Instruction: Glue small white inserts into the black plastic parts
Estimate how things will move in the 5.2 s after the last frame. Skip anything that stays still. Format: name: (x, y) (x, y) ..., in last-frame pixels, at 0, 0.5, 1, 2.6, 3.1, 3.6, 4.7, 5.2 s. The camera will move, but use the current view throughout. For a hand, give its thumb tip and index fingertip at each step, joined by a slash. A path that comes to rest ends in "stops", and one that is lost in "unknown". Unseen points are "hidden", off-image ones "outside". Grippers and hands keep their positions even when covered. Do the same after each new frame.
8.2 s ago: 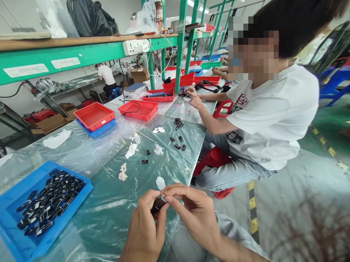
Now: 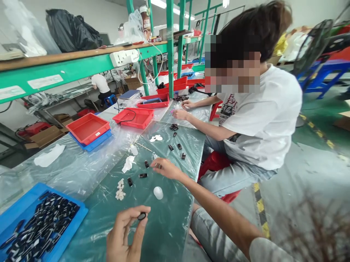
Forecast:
small black plastic part: (142, 216) (93, 213) (112, 219) (131, 227) (139, 229) (148, 232) (129, 213) (137, 170)
left hand: (140, 214)/(140, 213) (92, 215)/(85, 217) (105, 225)/(108, 221) (136, 218)/(135, 218) unknown
right hand: (152, 168)/(151, 166) (112, 180)/(115, 178) (122, 206)/(110, 207) (158, 163)/(159, 162) (156, 208)/(157, 211) (154, 238)/(147, 245) (187, 175)/(179, 174) (186, 157)/(183, 157)

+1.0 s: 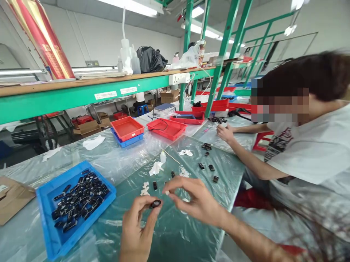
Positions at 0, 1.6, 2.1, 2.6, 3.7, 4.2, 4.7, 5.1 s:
small black plastic part: (155, 204) (167, 220) (176, 225) (185, 230) (160, 209) (167, 174) stops
small black plastic part: (215, 179) (215, 179) (215, 179) (215, 179) (215, 179) (219, 177) (201, 258) outside
left hand: (157, 203)/(156, 203) (177, 211)/(174, 212) unknown
right hand: (170, 195)/(164, 190) (190, 174)/(190, 174) (200, 210)/(201, 212) (201, 234)/(199, 234) (228, 195)/(218, 191) (222, 179)/(219, 178) (200, 230)/(202, 228) outside

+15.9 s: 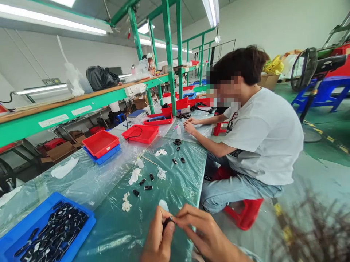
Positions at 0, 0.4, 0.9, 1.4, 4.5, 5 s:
small black plastic part: (167, 222) (137, 224) (138, 222) (149, 228) (155, 221) (145, 192)
left hand: (170, 219)/(171, 225) (144, 211)/(141, 217) (144, 211)/(140, 215) (151, 225)/(148, 222) (159, 208)/(153, 213) (152, 189)/(146, 183)
right hand: (181, 224)/(172, 224) (165, 181)/(166, 178) (161, 180)/(163, 181) (159, 224)/(155, 224) (169, 206)/(163, 198) (191, 201)/(186, 201)

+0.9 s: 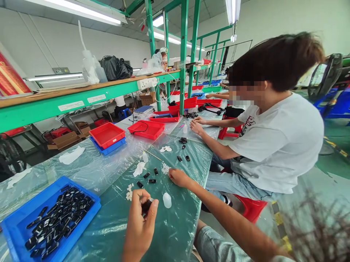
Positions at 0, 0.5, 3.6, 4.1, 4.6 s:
small black plastic part: (146, 207) (157, 213) (160, 209) (150, 183) (150, 183)
left hand: (154, 197)/(148, 200) (160, 209)/(157, 206) (166, 197)/(158, 201) (157, 180)/(151, 174) unknown
right hand: (166, 172)/(167, 174) (169, 209)/(166, 208) (176, 195)/(171, 188) (195, 195)/(190, 195) (182, 152)/(182, 153)

